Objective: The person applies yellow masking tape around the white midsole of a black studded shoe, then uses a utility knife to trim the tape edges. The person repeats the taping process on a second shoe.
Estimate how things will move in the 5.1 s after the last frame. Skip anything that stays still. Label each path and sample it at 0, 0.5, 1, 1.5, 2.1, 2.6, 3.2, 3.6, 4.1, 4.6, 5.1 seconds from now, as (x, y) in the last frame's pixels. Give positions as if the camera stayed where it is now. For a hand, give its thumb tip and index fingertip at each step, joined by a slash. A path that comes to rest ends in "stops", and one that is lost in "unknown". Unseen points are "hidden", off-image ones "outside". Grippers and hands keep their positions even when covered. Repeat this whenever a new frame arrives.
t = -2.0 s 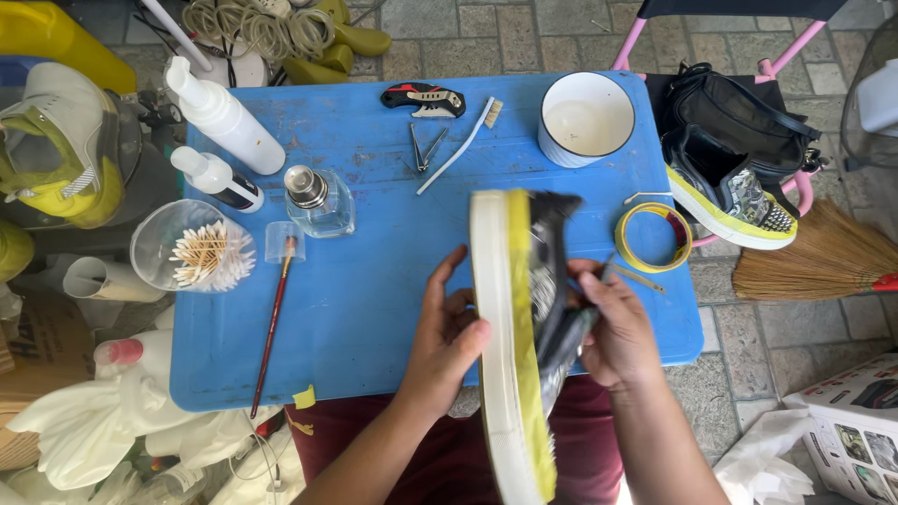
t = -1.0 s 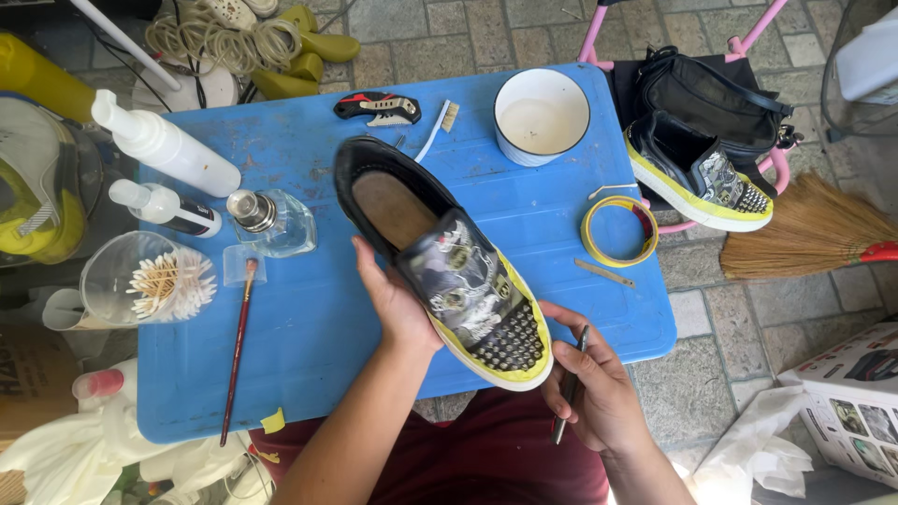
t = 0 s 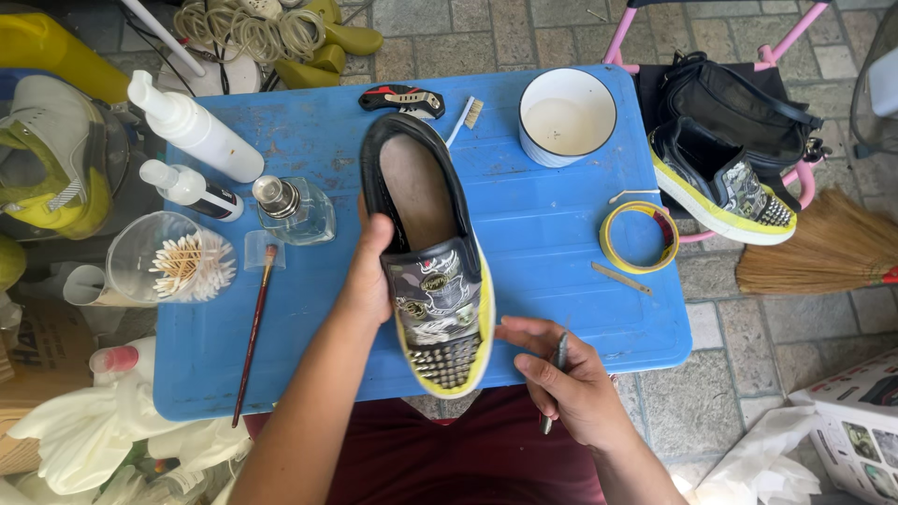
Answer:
black studded slip-on shoe: (428, 257) (404, 244) (413, 222) (421, 195) (406, 209) (352, 321) (468, 230) (697, 217) (774, 185) (719, 181) (711, 182)
black studded slip-on shoe: (721, 184) (721, 184) (721, 184) (724, 186) (825, 250) (517, 328) (457, 246) (457, 246) (457, 246) (479, 216) (503, 218)
slim metal craft knife: (554, 382) (515, 287) (538, 307) stops
white toothbrush: (459, 125) (459, 125) (459, 125) (459, 125) (459, 125) (459, 125) (459, 125) (459, 125) (459, 125) (459, 125) (479, 137)
left hand: (377, 209)/(416, 180) (385, 202)/(376, 168) (411, 168)/(380, 147) (463, 269)/(374, 190) (441, 239)/(379, 184) (394, 362)/(282, 308) (458, 306)/(405, 217) (636, 258)/(805, 200) (460, 372)/(460, 317) (506, 297)/(500, 268) (538, 223)/(523, 204)
right hand: (525, 358)/(513, 323) (511, 299)/(508, 260) (748, 174)/(753, 182) (657, 175)/(679, 149) (829, 340)/(837, 302) (558, 469)/(573, 405) (550, 333)/(556, 254) (854, 286)/(803, 225) (872, 254)/(829, 210) (805, 208)/(756, 186) (805, 232)/(836, 235)

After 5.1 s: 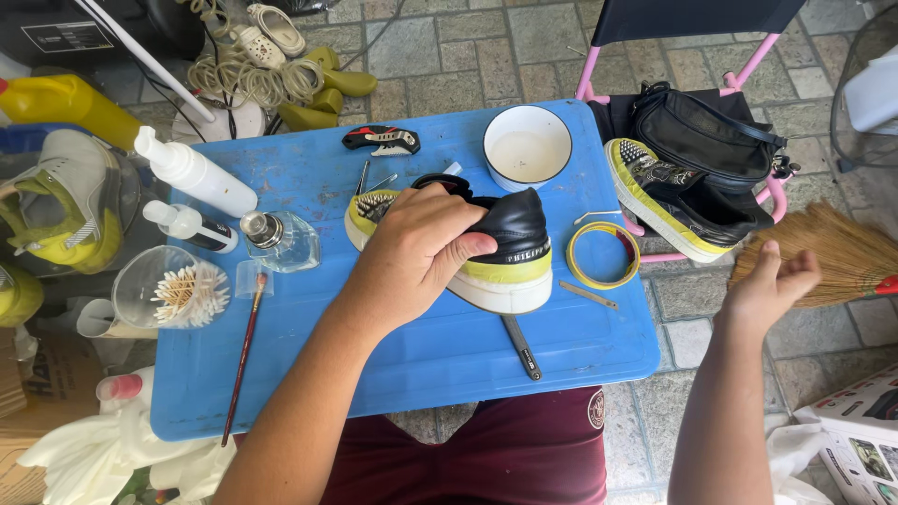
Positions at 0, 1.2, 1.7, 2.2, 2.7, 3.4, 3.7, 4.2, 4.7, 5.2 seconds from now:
black studded slip-on shoe: (456, 245) (347, 344) (334, 327) (334, 327) (334, 327) (334, 327) (334, 327) (334, 327) (348, 305) (345, 294)
yellow masking tape roll: (602, 255) (549, 290) (500, 272) (495, 275) (508, 271) (490, 275) (484, 270) (501, 270) (515, 290) (515, 272)
white toothbrush: (450, 170) (434, 218) stops
left hand: (496, 248)/(483, 231) (472, 302)/(436, 305) (470, 299)/(471, 275) (463, 307)/(453, 295) (472, 319)/(448, 302) (452, 296)/(437, 302) (462, 316)/(449, 308) (486, 301)/(458, 272) (464, 306)/(451, 308) (443, 301)/(430, 300)
right hand: (775, 245)/(806, 247) (559, 333)/(560, 316) (501, 323)/(507, 302) (489, 328)/(491, 309) (498, 321)/(501, 300) (483, 328)/(481, 302) (484, 325)/(481, 299) (490, 324)/(491, 294) (490, 326)/(493, 286) (506, 323)/(476, 301)

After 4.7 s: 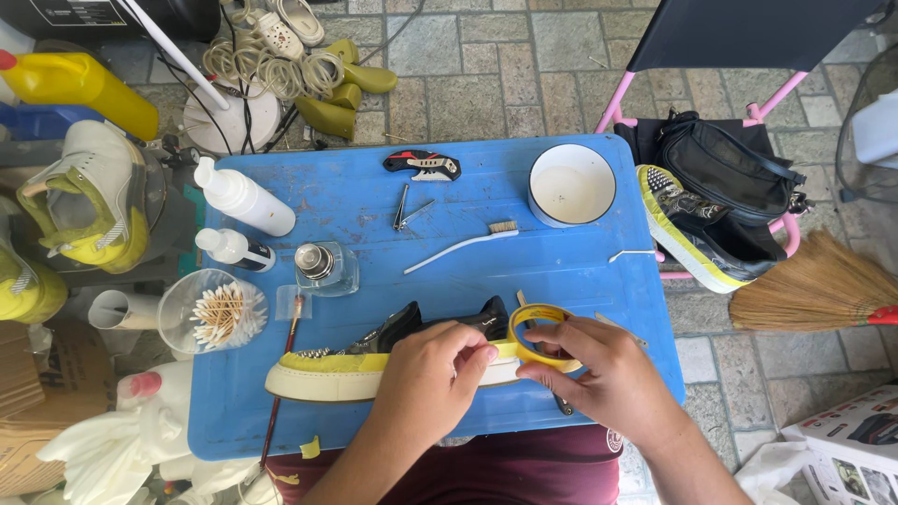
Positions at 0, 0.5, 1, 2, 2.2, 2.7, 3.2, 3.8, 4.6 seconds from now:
black studded slip-on shoe: (386, 356) (383, 345) (380, 341) (380, 343) (382, 342) (384, 337) (386, 332) (386, 335) (384, 345)
yellow masking tape roll: (547, 338) (548, 321) (552, 320) (553, 327) (552, 326) (549, 327) (551, 324) (549, 328) (546, 337)
left hand: (495, 350)/(481, 351) (474, 344)/(461, 343) (472, 337)/(456, 341) (473, 342)/(457, 347) (470, 344)/(454, 346) (491, 346)/(474, 287) (494, 343)/(475, 301) (482, 339)/(477, 303) (483, 361)/(468, 312)
right hand: (522, 375)/(527, 334) (538, 372)/(510, 349) (528, 368)/(500, 342) (531, 369)/(496, 343) (530, 363)/(494, 342) (527, 360)/(511, 340) (535, 371)/(512, 340) (534, 369)/(512, 340) (528, 377)/(515, 352)

